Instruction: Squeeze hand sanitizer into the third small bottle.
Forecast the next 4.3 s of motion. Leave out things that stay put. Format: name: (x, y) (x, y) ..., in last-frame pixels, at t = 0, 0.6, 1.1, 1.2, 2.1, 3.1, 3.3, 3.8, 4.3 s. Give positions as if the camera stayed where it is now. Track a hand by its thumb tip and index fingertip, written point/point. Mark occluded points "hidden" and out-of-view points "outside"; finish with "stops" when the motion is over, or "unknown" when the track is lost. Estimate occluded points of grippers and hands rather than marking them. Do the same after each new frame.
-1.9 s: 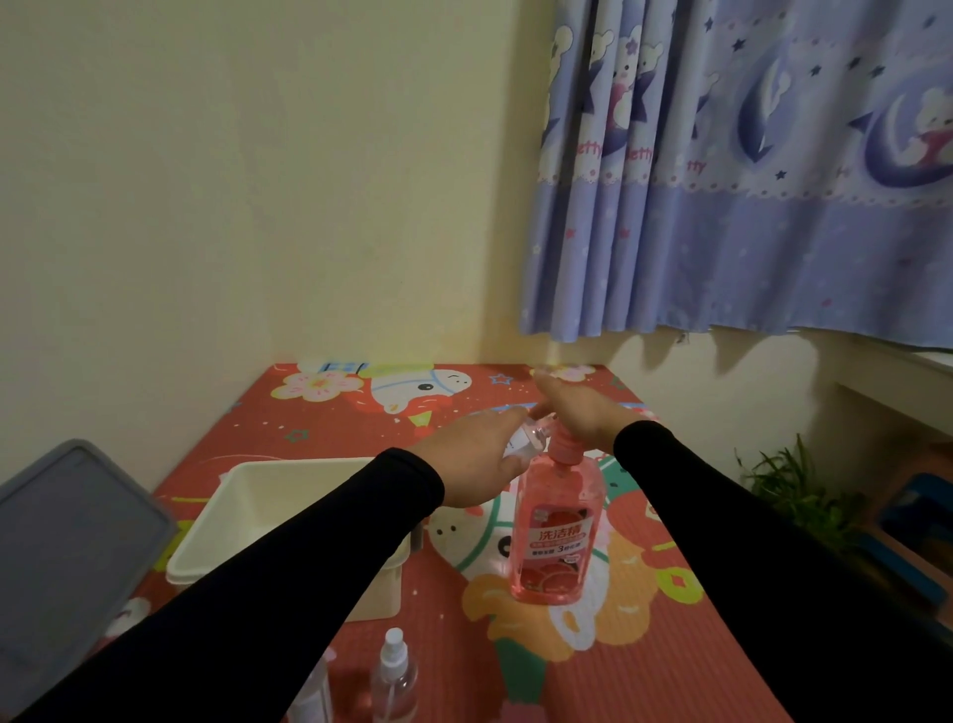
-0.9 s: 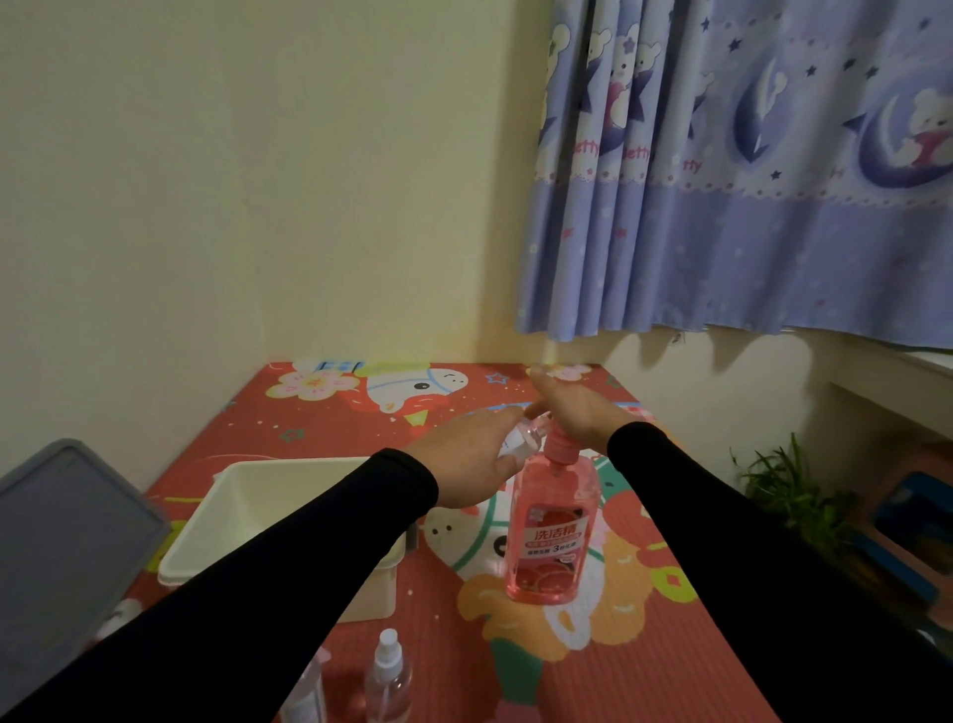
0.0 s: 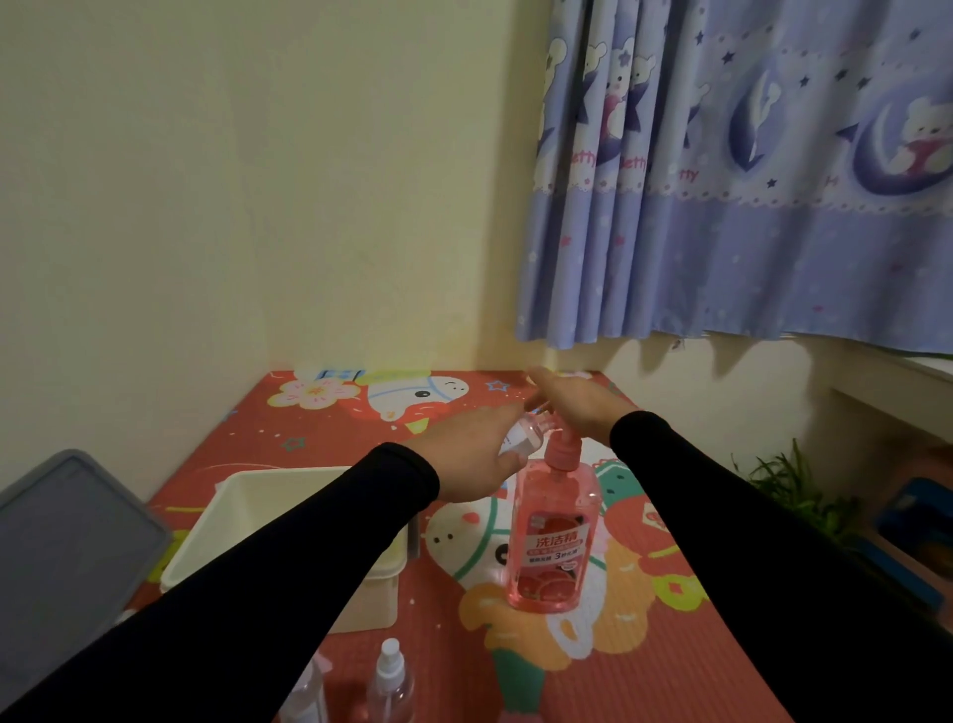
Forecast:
left hand: (530, 447)/(539, 395) (535, 445)/(537, 398) (533, 446)/(535, 398) (537, 448)/(537, 407) (536, 449)/(527, 418) (532, 452)/(523, 429) (538, 441)/(522, 425) (534, 443)/(525, 424) (536, 444)/(527, 417)
right hand: (530, 362)/(522, 408) (528, 363)/(519, 413) (533, 360)/(524, 406) (532, 368)/(522, 419) (529, 364)/(526, 392) (526, 371)/(523, 403) (528, 359)/(524, 389) (528, 357)/(524, 393) (530, 358)/(524, 399)

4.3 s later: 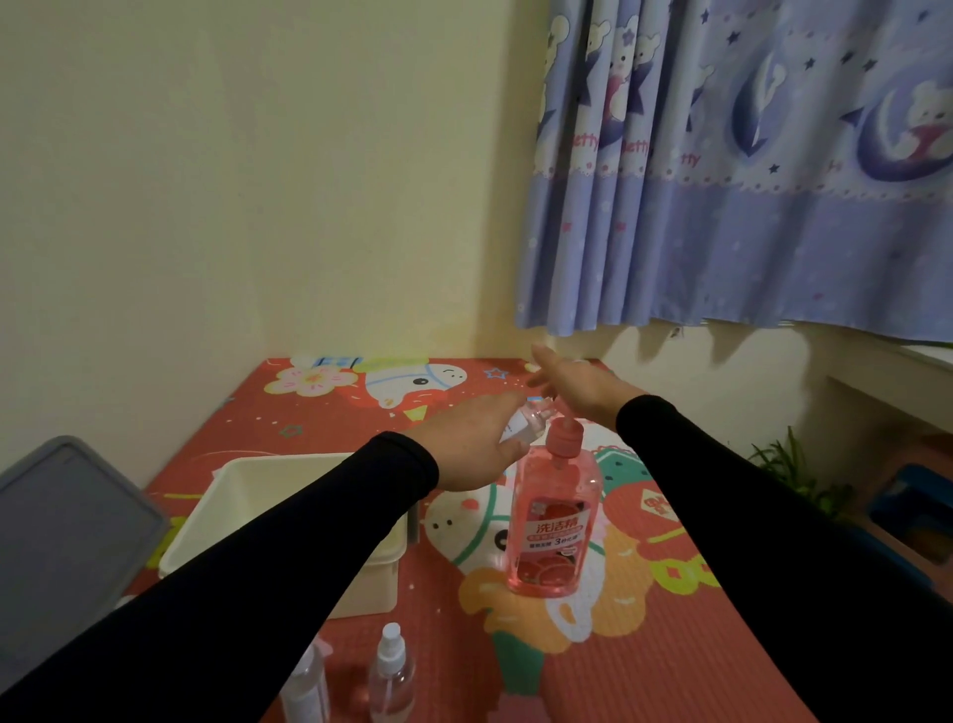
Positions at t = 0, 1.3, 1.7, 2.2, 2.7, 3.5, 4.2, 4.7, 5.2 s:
clear small bottle with blue and white label: (524, 422) (520, 434) (523, 424) (520, 423) (518, 425) (517, 433) (516, 432) (510, 422) (499, 435)
left hand: (538, 430)/(529, 403) (535, 439)/(529, 408) (537, 432)/(532, 401) (538, 430)/(531, 401) (535, 432)/(531, 399) (527, 445)/(530, 404) (530, 443)/(525, 406) (533, 433)/(520, 415) (512, 453)/(498, 426)
right hand: (532, 344)/(525, 385) (529, 355)/(522, 405) (535, 343)/(526, 384) (532, 339)/(521, 390) (530, 344)/(522, 393) (533, 352)/(521, 402) (536, 347)/(523, 398) (554, 325)/(544, 376) (561, 317)/(556, 355)

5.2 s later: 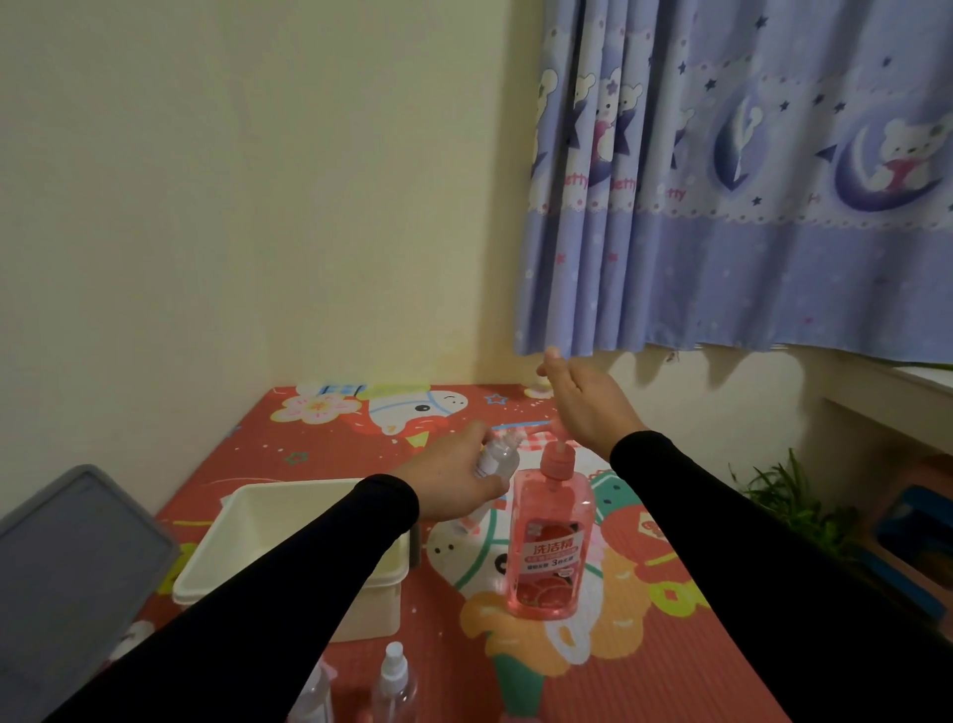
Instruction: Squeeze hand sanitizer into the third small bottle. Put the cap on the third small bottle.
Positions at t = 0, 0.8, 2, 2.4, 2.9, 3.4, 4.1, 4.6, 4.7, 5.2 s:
clear small bottle with blue and white label: (496, 459) (362, 498) (146, 600) (140, 584) (171, 604) (195, 610) (241, 632) (274, 619) (274, 613) (272, 624)
white spray cap with tube: hidden outside hidden (146, 665) (317, 444) (248, 498) (270, 518) (289, 511) (288, 507) (295, 518)
left hand: (508, 476)/(494, 451) (390, 491)/(373, 455) (175, 590)/(160, 549) (171, 572)/(152, 540) (195, 617)/(193, 554) (230, 617)/(229, 550) (272, 595)/(299, 548) (308, 591)/(324, 549) (305, 585)/(320, 541) (307, 594)/(321, 554)
right hand: (551, 348)/(549, 383) (500, 426)/(500, 411) outside (158, 657)/(164, 630) (338, 425)/(342, 409) (272, 482)/(271, 460) (290, 501)/(271, 497) (281, 497)/(268, 499) (282, 490)/(268, 502) (265, 515)/(315, 515)

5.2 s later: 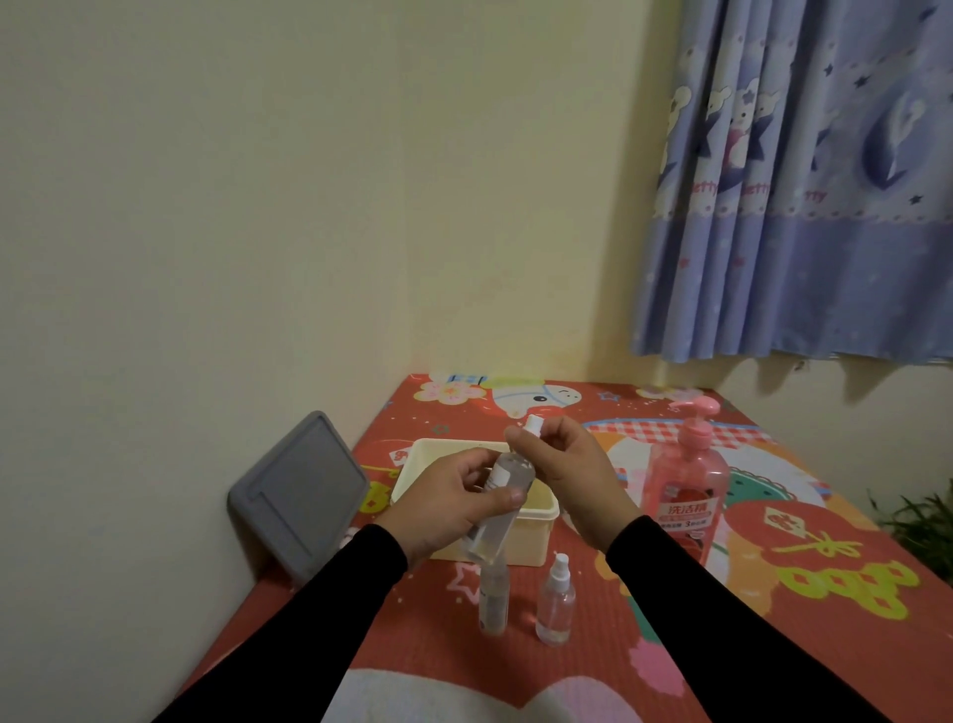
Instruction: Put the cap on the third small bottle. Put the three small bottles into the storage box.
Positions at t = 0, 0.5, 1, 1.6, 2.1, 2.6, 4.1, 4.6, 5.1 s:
clear small bottle with blue and white label: (499, 507) (498, 500) (495, 503) (497, 502) (502, 498) (505, 495) (479, 465) (504, 455) (527, 484)
white spray cap with tube: (530, 429) (527, 428) (527, 436) (528, 430) (530, 419) (529, 418) (495, 413) (501, 405) (525, 445)
left hand: (524, 489)/(527, 467) (520, 483)/(522, 457) (522, 488)/(522, 464) (522, 484)/(525, 462) (518, 469)/(533, 458) (525, 471)/(525, 469) (498, 452)/(489, 442) (515, 437)/(503, 430) (537, 480)/(533, 471)
right hand: (503, 429)/(522, 440) (518, 429)/(509, 436) (522, 425)/(508, 424) (518, 435)/(507, 434) (520, 425)/(502, 421) (518, 424)/(509, 443) (590, 579)/(578, 548) (578, 579)/(575, 546) (575, 582)/(574, 545)

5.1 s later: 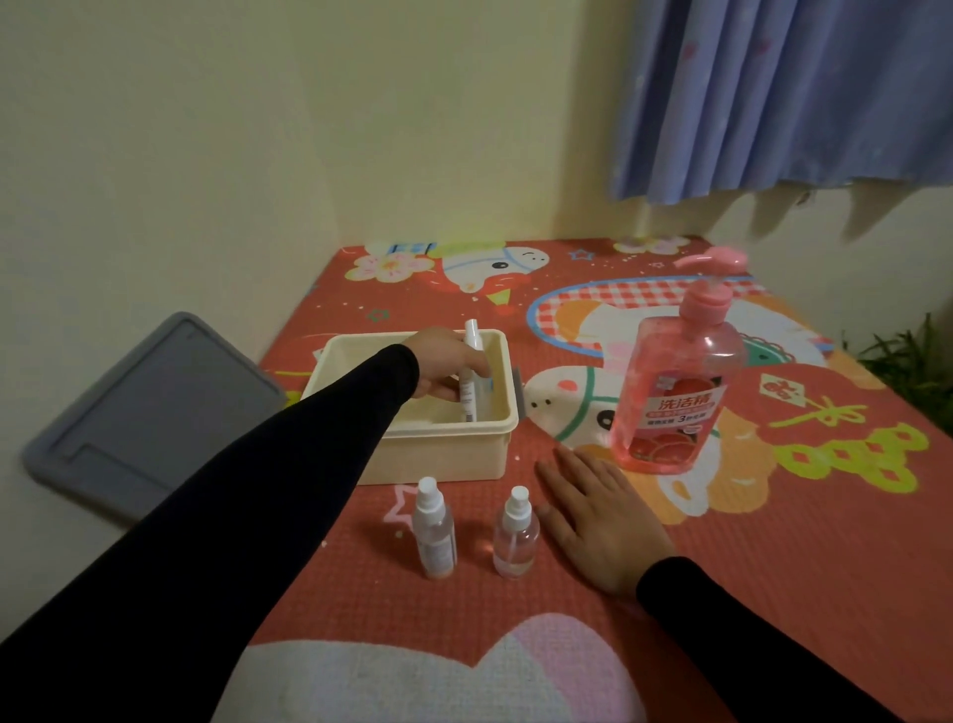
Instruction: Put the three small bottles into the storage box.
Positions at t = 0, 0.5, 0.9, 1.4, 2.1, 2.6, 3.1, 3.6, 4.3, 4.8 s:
clear small bottle with blue and white label: (475, 386) (478, 395) (483, 408) stops
slim small spray bottle with white label: (433, 532) (433, 532) (433, 532) (433, 532) (437, 530) (420, 433) (441, 352) (456, 394) (456, 410) (453, 408)
left hand: (490, 378)/(485, 365) (490, 383)/(484, 380) (481, 390)/(472, 396) (468, 354)/(464, 359) (463, 554)/(446, 471) (429, 432)/(423, 415) (448, 342)/(445, 330) (462, 383)/(460, 380) (452, 386)/(445, 382) (468, 347)/(473, 340)

